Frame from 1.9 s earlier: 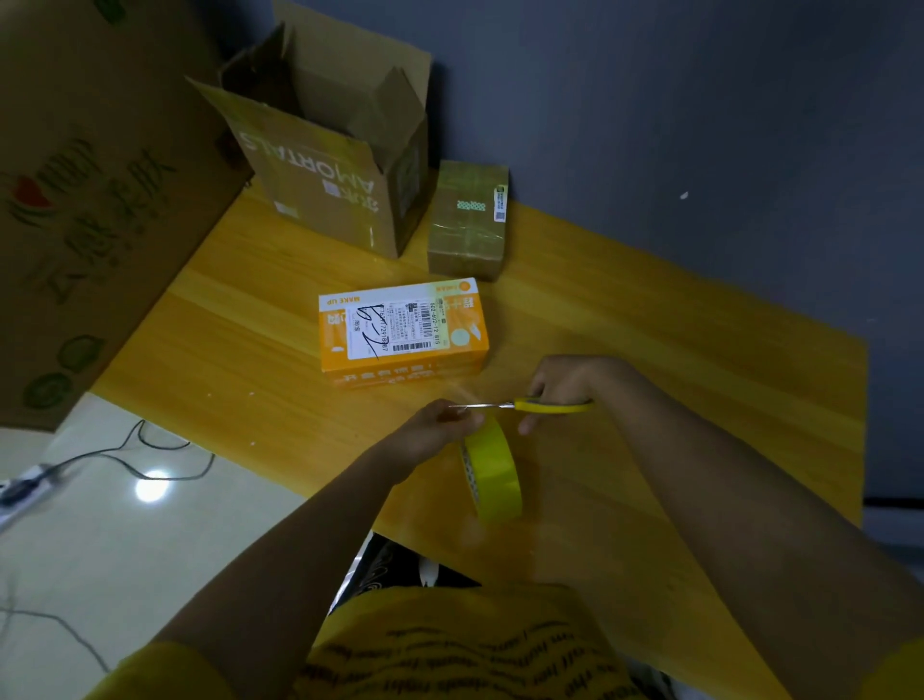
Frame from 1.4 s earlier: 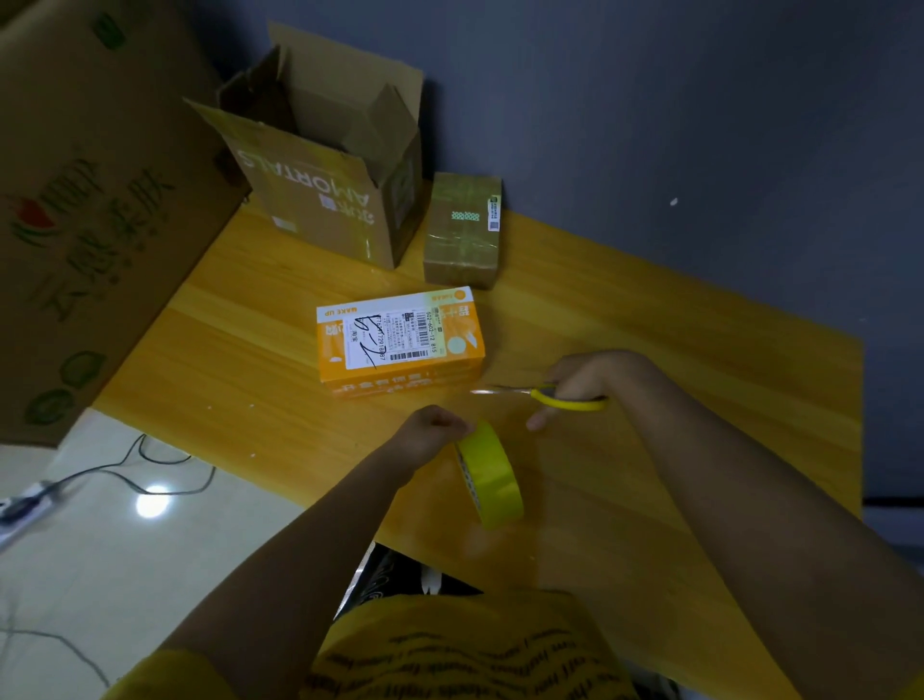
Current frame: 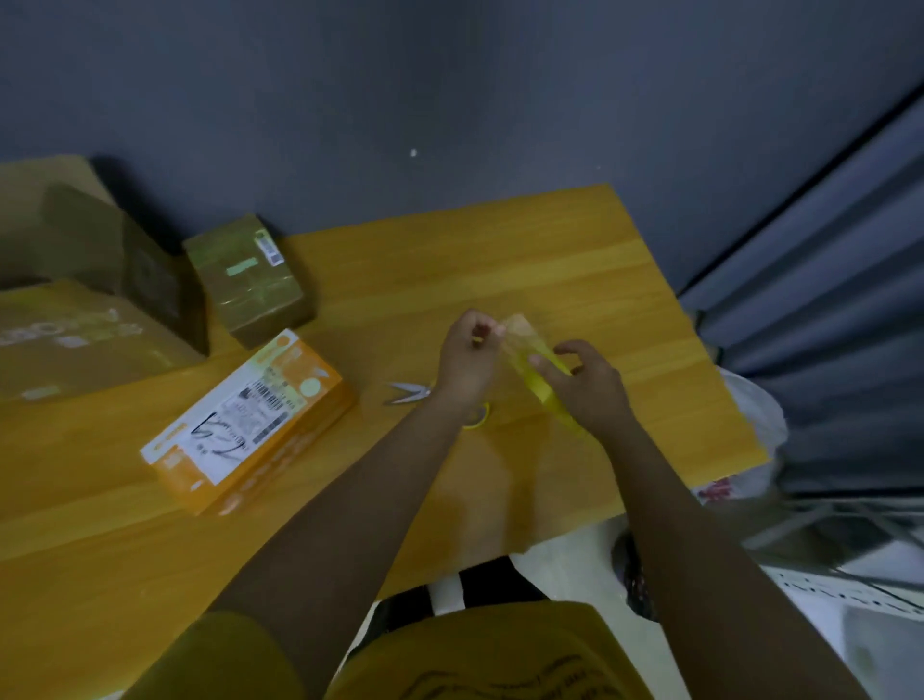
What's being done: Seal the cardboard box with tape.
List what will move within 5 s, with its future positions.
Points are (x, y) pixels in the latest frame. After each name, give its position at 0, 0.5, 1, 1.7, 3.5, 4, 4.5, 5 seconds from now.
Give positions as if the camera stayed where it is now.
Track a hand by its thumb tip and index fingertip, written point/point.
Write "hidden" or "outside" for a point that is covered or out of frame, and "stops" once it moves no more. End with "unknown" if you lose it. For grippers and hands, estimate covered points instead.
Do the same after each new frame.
orange cardboard box: (248, 423) (248, 423) (248, 423) (266, 414) stops
yellow tape roll: (553, 387) (644, 311) (640, 313) (572, 346) stops
left hand: (500, 327)/(500, 333) (564, 315)/(559, 322) (549, 334)/(521, 339) (294, 450)/(267, 356) (293, 451)/(240, 355) (295, 459)/(246, 360) unknown
right hand: (532, 357)/(552, 352) (597, 338)/(613, 310) (568, 339)/(581, 307) (329, 396)/(315, 396) (374, 364)/(370, 364) unknown

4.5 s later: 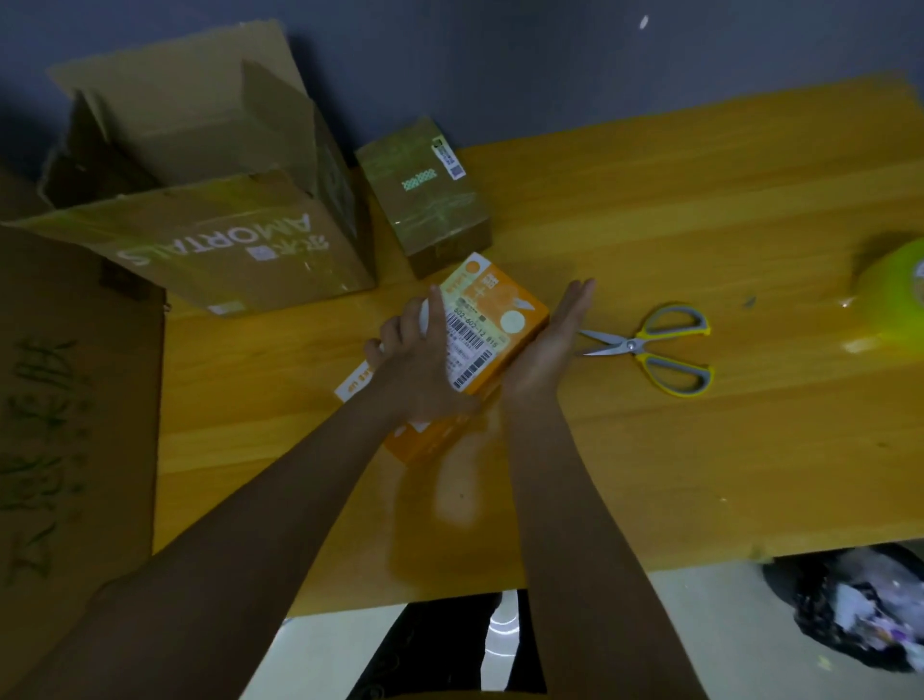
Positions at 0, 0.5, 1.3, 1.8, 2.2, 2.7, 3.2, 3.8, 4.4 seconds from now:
orange cardboard box: (443, 356) (441, 357) (418, 344) (421, 348) (409, 350) (426, 417) (427, 418) (419, 407) (423, 411)

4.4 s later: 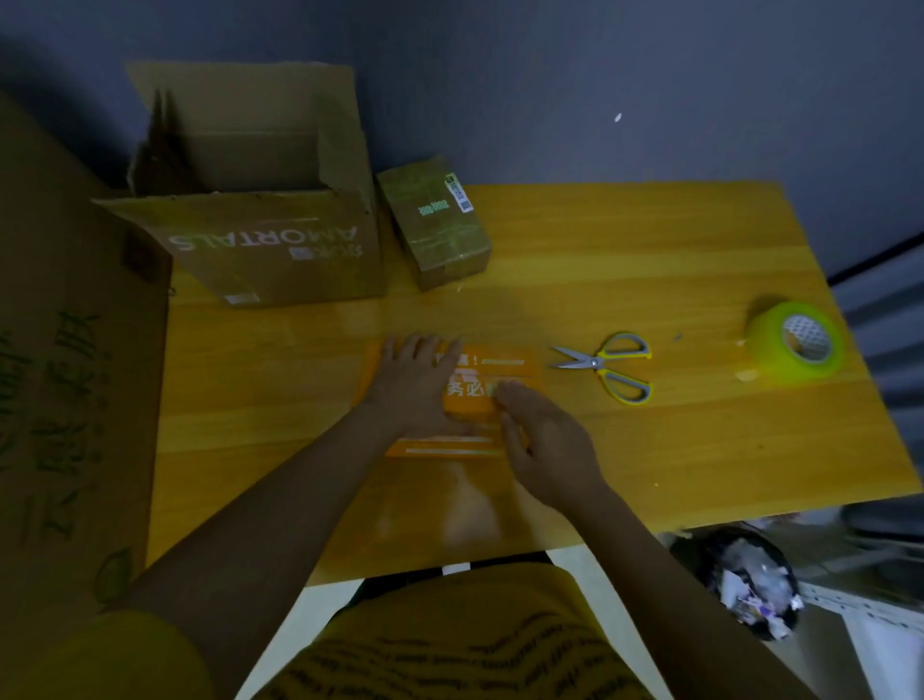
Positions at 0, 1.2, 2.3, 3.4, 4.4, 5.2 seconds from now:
orange cardboard box: (450, 398) (456, 362) (439, 360) (420, 368) stops
yellow tape roll: (797, 342) (797, 342) (797, 342) (797, 342) (832, 335) (860, 327)
left hand: (479, 427)/(458, 334) (468, 342)/(413, 304) (436, 319)/(439, 347) (405, 364)/(400, 365) (740, 339)/(727, 312) (767, 310)/(754, 307)
right hand: (499, 419)/(493, 391) (520, 364)/(513, 343) (461, 355)/(497, 319) (448, 395)/(462, 356) (792, 357)/(797, 329) (817, 349)/(811, 329)

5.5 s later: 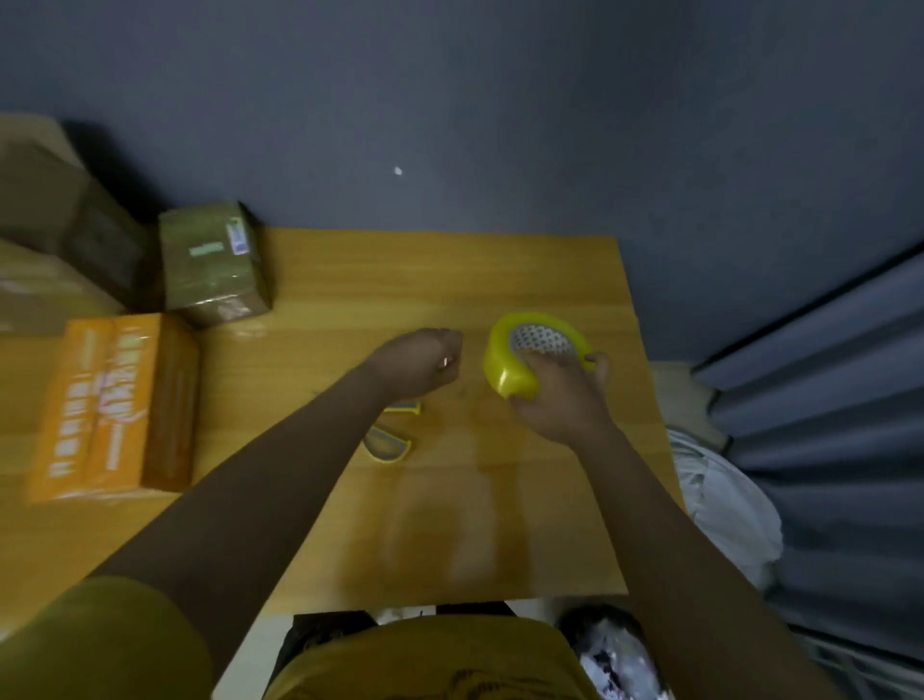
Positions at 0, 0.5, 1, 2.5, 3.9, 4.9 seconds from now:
yellow tape roll: (537, 355) (118, 381) outside outside (76, 458) (86, 449)
left hand: (454, 360)/(450, 360) (109, 372)/(133, 352) outside outside (21, 439)/outside (54, 439)/(70, 436)
right hand: (509, 389)/(515, 351) (163, 396)/(197, 356) (20, 393)/(87, 336) outside (110, 428)/(169, 410) (126, 426)/(166, 414)

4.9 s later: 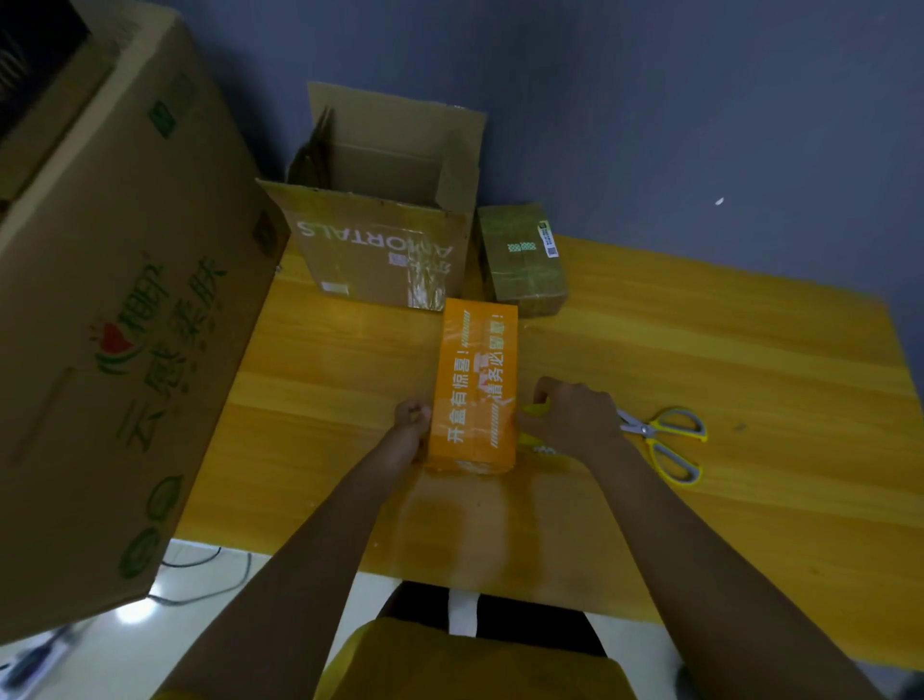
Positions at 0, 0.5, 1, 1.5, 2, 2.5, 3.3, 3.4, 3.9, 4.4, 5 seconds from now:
orange cardboard box: (475, 385) (479, 385) (474, 382) (472, 383) (467, 380) (465, 398) (444, 403) (447, 403) (451, 402) (451, 398) (457, 392)
yellow tape roll: (550, 429) (547, 437) (548, 443) (552, 450) (549, 452) (508, 419) (569, 418) (622, 433) (624, 446) (598, 446) (602, 446)
left hand: (432, 404)/(431, 403) (481, 404)/(431, 368) (484, 396)/(457, 348) (500, 400)/(443, 348) (510, 398)/(438, 344) (445, 398)/(438, 362) (441, 472)/(425, 376) (444, 473)/(426, 377) (448, 480)/(430, 377) (447, 471)/(433, 382) (501, 414)/(461, 387)
right hand: (515, 407)/(541, 402) (509, 411)/(538, 408) (564, 410)/(567, 436) (538, 414)/(557, 419) (548, 443)/(574, 461) (479, 385)/(510, 396) (515, 389)/(564, 399) (562, 414)/(614, 405) (557, 421)/(616, 423) (532, 424)/(573, 408) (538, 424)/(575, 407)

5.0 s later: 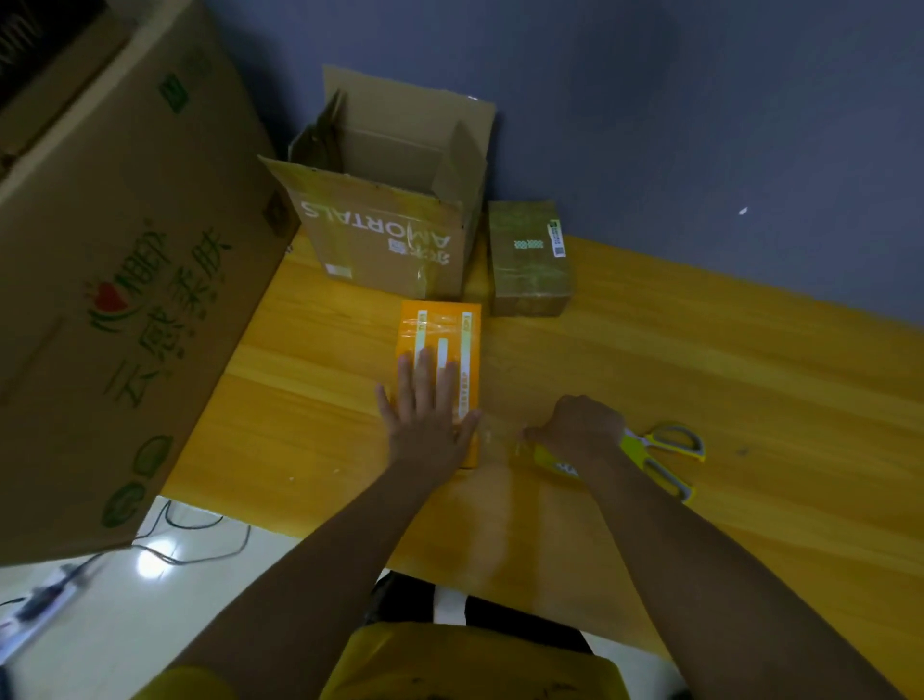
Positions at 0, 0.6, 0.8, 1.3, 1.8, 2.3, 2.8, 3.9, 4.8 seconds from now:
orange cardboard box: (437, 382) (439, 379) (441, 381) (472, 388) (456, 386) (461, 387) (462, 386) (469, 385) (469, 384)
yellow tape roll: (585, 453) (589, 452) (601, 458) (603, 432) (555, 421) (564, 417) (576, 413) (619, 405) (602, 404)
left hand: (479, 409)/(447, 379) (501, 388)/(397, 353) (488, 384)/(395, 351) (481, 369)/(429, 358) (442, 388)/(441, 333) (463, 470)/(459, 354) (462, 467)/(459, 353) (468, 469)/(460, 354) (471, 403)/(454, 371)
right hand: (520, 424)/(563, 411) (528, 417)/(572, 417) (554, 411)/(591, 433) (584, 394)/(611, 402) (520, 383)/(567, 386) (526, 379)/(579, 388) (529, 376)/(585, 375) (559, 381)/(625, 398) (541, 387)/(587, 395)

